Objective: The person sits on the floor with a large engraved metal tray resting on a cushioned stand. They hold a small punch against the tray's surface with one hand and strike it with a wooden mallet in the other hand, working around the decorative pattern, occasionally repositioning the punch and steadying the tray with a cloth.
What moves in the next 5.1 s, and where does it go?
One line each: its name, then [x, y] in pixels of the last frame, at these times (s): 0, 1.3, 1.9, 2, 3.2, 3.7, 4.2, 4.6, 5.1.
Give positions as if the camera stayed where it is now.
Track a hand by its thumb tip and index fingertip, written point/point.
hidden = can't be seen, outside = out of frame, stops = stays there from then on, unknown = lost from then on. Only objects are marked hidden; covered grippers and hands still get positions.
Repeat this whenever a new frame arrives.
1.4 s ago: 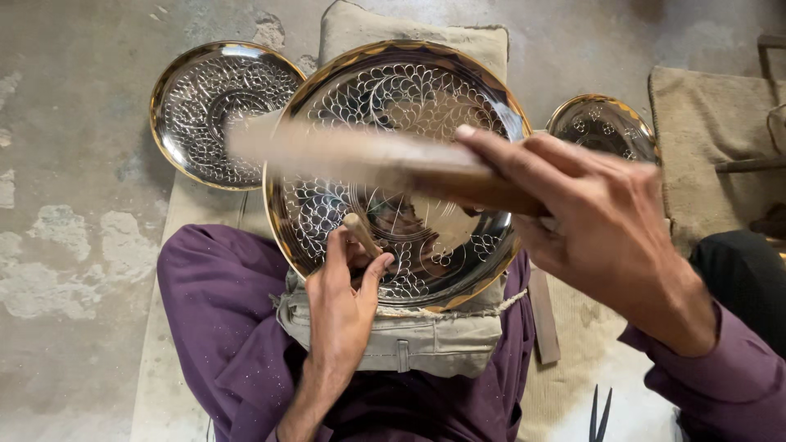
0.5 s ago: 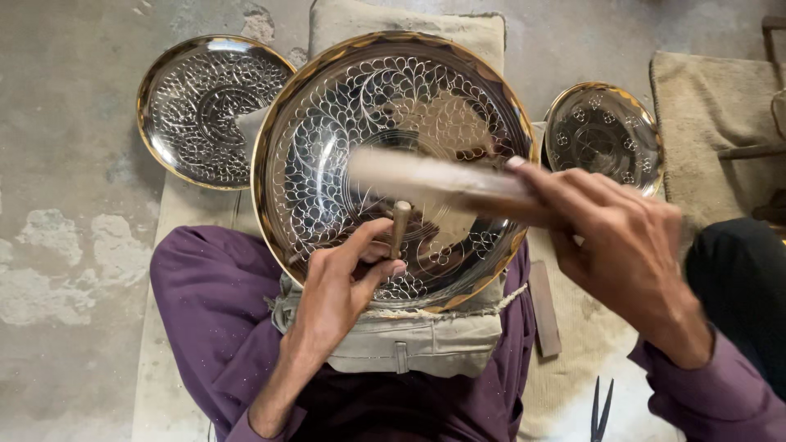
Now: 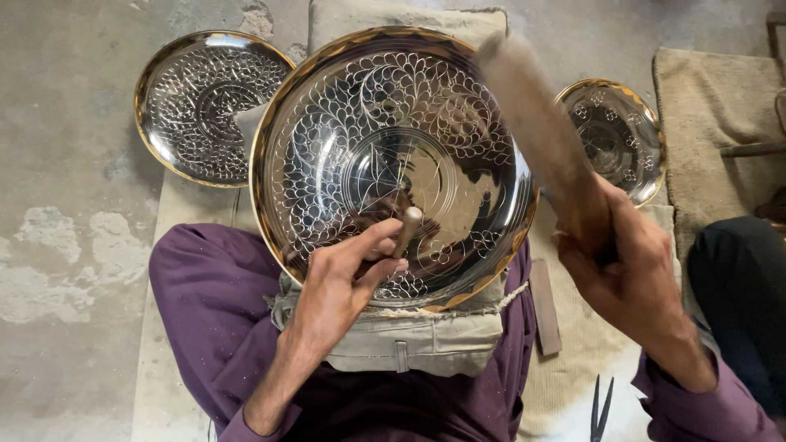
long flat wooden mallet: [555, 160] [522, 292] [637, 316] [680, 377] [522, 249] [487, 190] [492, 191] [471, 179] [487, 184]
small engraving punch: [405, 235] [440, 260] [418, 232] [423, 233] [437, 242] [382, 222] [371, 229] [361, 233] [365, 231]
left hand: [400, 266]/[404, 221] [407, 290]/[433, 252] [407, 258]/[422, 214] [408, 257]/[426, 218] [399, 263]/[434, 230] [384, 243]/[381, 214] [384, 245]/[370, 222] stops
right hand: [562, 238]/[570, 173] [534, 329]/[547, 298] [553, 346]/[585, 317] [582, 351]/[632, 341] [543, 285]/[560, 251] [542, 206]/[517, 164] [542, 198]/[482, 159] [527, 194]/[493, 149] [542, 191]/[474, 135]

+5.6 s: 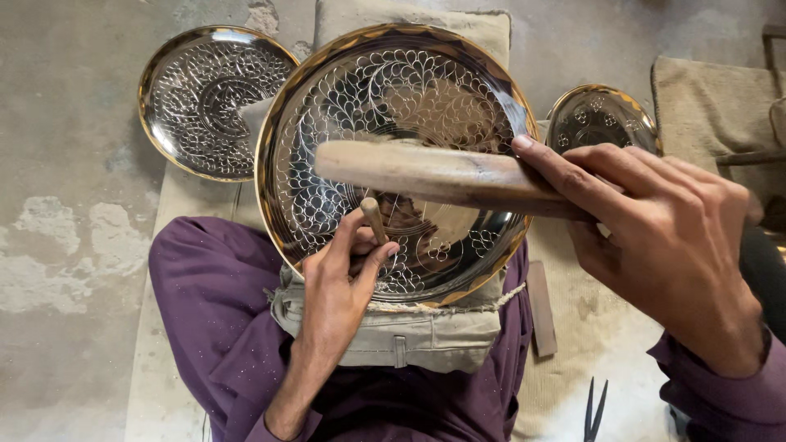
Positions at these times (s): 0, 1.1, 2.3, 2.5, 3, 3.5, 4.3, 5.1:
long flat wooden mallet: [510, 184] [520, 174] [560, 241] [521, 245] [648, 253] [497, 254] [482, 180] [425, 170]
small engraving punch: [376, 222] [407, 217] [425, 238] [417, 229] [438, 234] [441, 251] [404, 216] [364, 217]
left hand: [391, 249]/[376, 205] [401, 253]/[401, 209] [407, 268]/[427, 224] [406, 254]/[430, 221] [413, 256]/[445, 224] [409, 262]/[446, 237] [394, 234]/[403, 204] [383, 238]/[364, 216]
right hand: [566, 199]/[529, 149] [562, 232]/[558, 175] [552, 279]/[567, 242] [555, 296]/[558, 252] [515, 303]/[530, 290] [513, 300]/[537, 281] [536, 245]/[551, 196] [504, 187]/[483, 145]

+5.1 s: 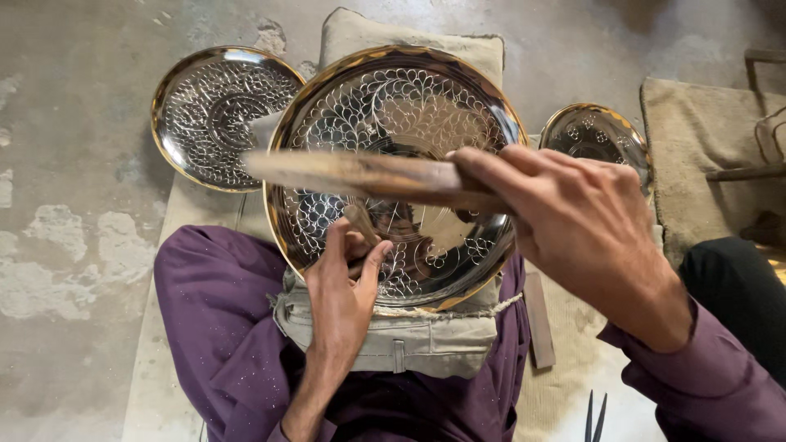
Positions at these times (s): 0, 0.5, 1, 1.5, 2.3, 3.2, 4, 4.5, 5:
long flat wooden mallet: [424, 180] [382, 156] [400, 153] [438, 130] [465, 192] [547, 183] [584, 263] [571, 161] [404, 112]
small engraving punch: [365, 226] [359, 235] [370, 225] [395, 224] [411, 223] [421, 221] [444, 245] [417, 220] [371, 212]
left hand: [383, 247]/[364, 225] [384, 248]/[362, 239] [387, 249]/[372, 227] [394, 250]/[390, 212] [400, 252]/[404, 212] [408, 250]/[425, 209] [413, 256]/[445, 232] [400, 243]/[414, 208] [382, 243]/[368, 210]
right hand: [500, 197]/[479, 157] [508, 200]/[473, 136] [506, 185]/[478, 134] [531, 209]/[510, 163] [523, 242]/[525, 204] [548, 257]/[568, 232] [534, 301]/[559, 273] [540, 256]/[555, 213] [497, 173]/[465, 123]

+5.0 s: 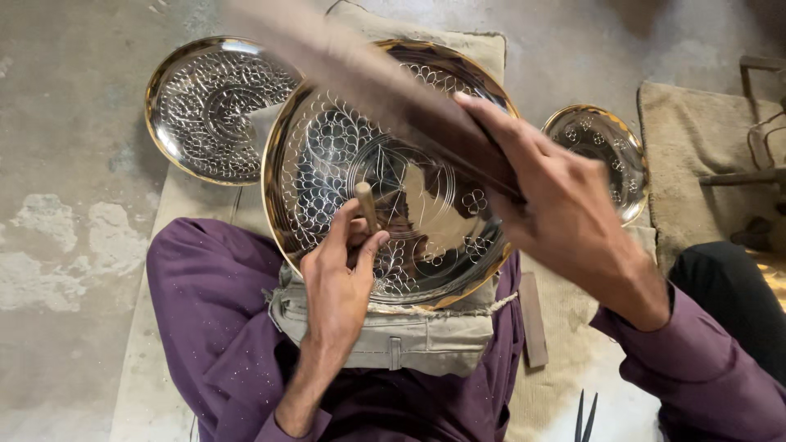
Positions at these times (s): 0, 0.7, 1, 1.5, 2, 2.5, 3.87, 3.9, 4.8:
long flat wooden mallet: [405, 108] [423, 181] [405, 170] [458, 187] [456, 185] [465, 183] [524, 176] [524, 176] [506, 150]
small engraving punch: [368, 209] [350, 225] [347, 230] [352, 233] [362, 229] [374, 225] [390, 197] [394, 199] [396, 202]
left hand: [379, 239]/[366, 206] [374, 238]/[354, 225] [377, 240]/[354, 231] [379, 243]/[354, 228] [381, 238]/[361, 222] [385, 239]/[373, 215] [388, 228]/[389, 181] [390, 227]/[395, 180] [393, 231]/[395, 190]
right hand: [497, 173]/[466, 121] [484, 178]/[436, 145] [487, 191]/[442, 134] [492, 170]/[427, 144] [490, 171]/[435, 136] [519, 180]/[476, 143] [553, 240]/[566, 176] [554, 242]/[565, 177] [547, 211]/[542, 151]

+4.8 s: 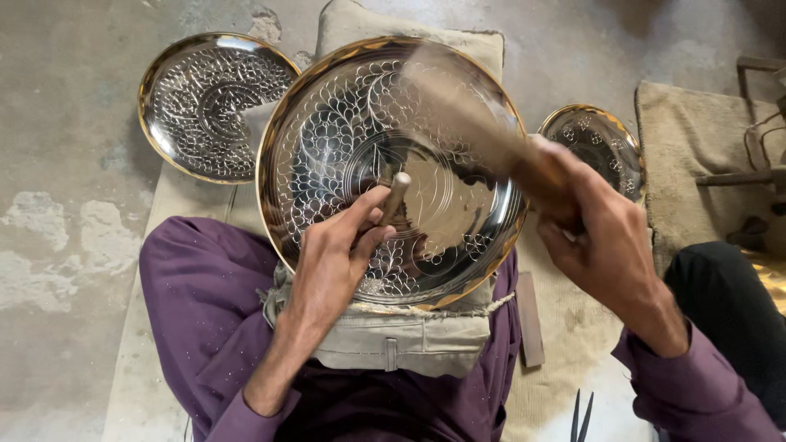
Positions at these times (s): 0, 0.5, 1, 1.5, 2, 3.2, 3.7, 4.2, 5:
long flat wooden mallet: [504, 150] [421, 165] [481, 178] [413, 166] [389, 174] [433, 156] [472, 144] [470, 147] [518, 173]
small engraving punch: [393, 201] [345, 219] [344, 223] [341, 227] [348, 226] [368, 213] [375, 203] [382, 205] [416, 208]
left hand: [390, 231]/[392, 190] [370, 238]/[348, 222] [373, 232]/[351, 226] [374, 235]/[348, 226] [374, 234]/[353, 218] [386, 240]/[368, 205] [387, 232]/[372, 191] [388, 229]/[380, 186] [400, 234]/[414, 192]
right hand: [545, 211]/[540, 151] [503, 170]/[454, 126] [522, 165]/[453, 138] [515, 170]/[454, 124] [499, 157]/[417, 123] [515, 170]/[476, 130] [537, 196]/[523, 121] [538, 204]/[510, 132] [553, 229]/[559, 158]

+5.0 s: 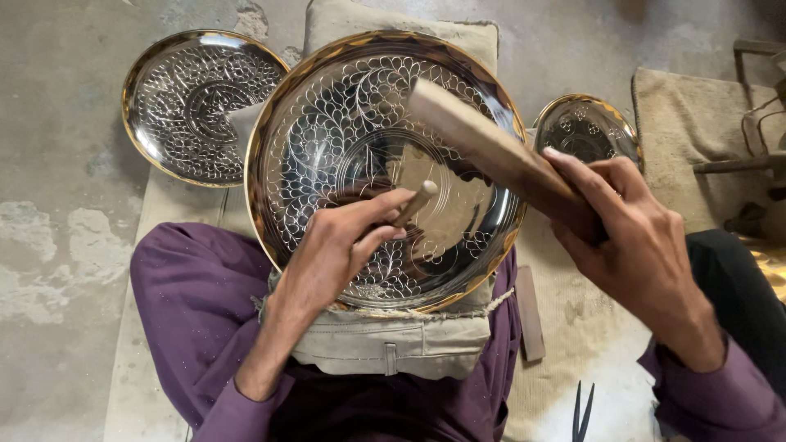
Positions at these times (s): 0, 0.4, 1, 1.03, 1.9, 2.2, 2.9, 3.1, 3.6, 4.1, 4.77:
long flat wooden mallet: [516, 168] [527, 191] [495, 185] [514, 185] [584, 257] [500, 259] [545, 207] [503, 215] [563, 270] [511, 275] [550, 292]
small engraving punch: [413, 206] [424, 213] [393, 204] [388, 201] [431, 247] [428, 240] [405, 220] [408, 224] [431, 243] [430, 243] [434, 250]
left hand: [397, 234]/[410, 190] [402, 244]/[423, 198] [383, 222]/[398, 189] [380, 222]/[392, 186] [400, 264]/[436, 236] [397, 263]/[429, 228] [393, 248]/[409, 206] [394, 250]/[411, 207] [407, 264]/[436, 226] [402, 263]/[433, 233] [399, 265]/[432, 238]
right hand: [553, 224]/[558, 152] [552, 239]/[567, 174] [544, 234]/[545, 180] [540, 245]/[549, 194] [517, 307]/[534, 286] [511, 304]/[527, 276] [536, 270]/[567, 214] [545, 265]/[552, 207] [525, 300]/[544, 273] [519, 320]/[537, 289] [519, 310]/[530, 288]

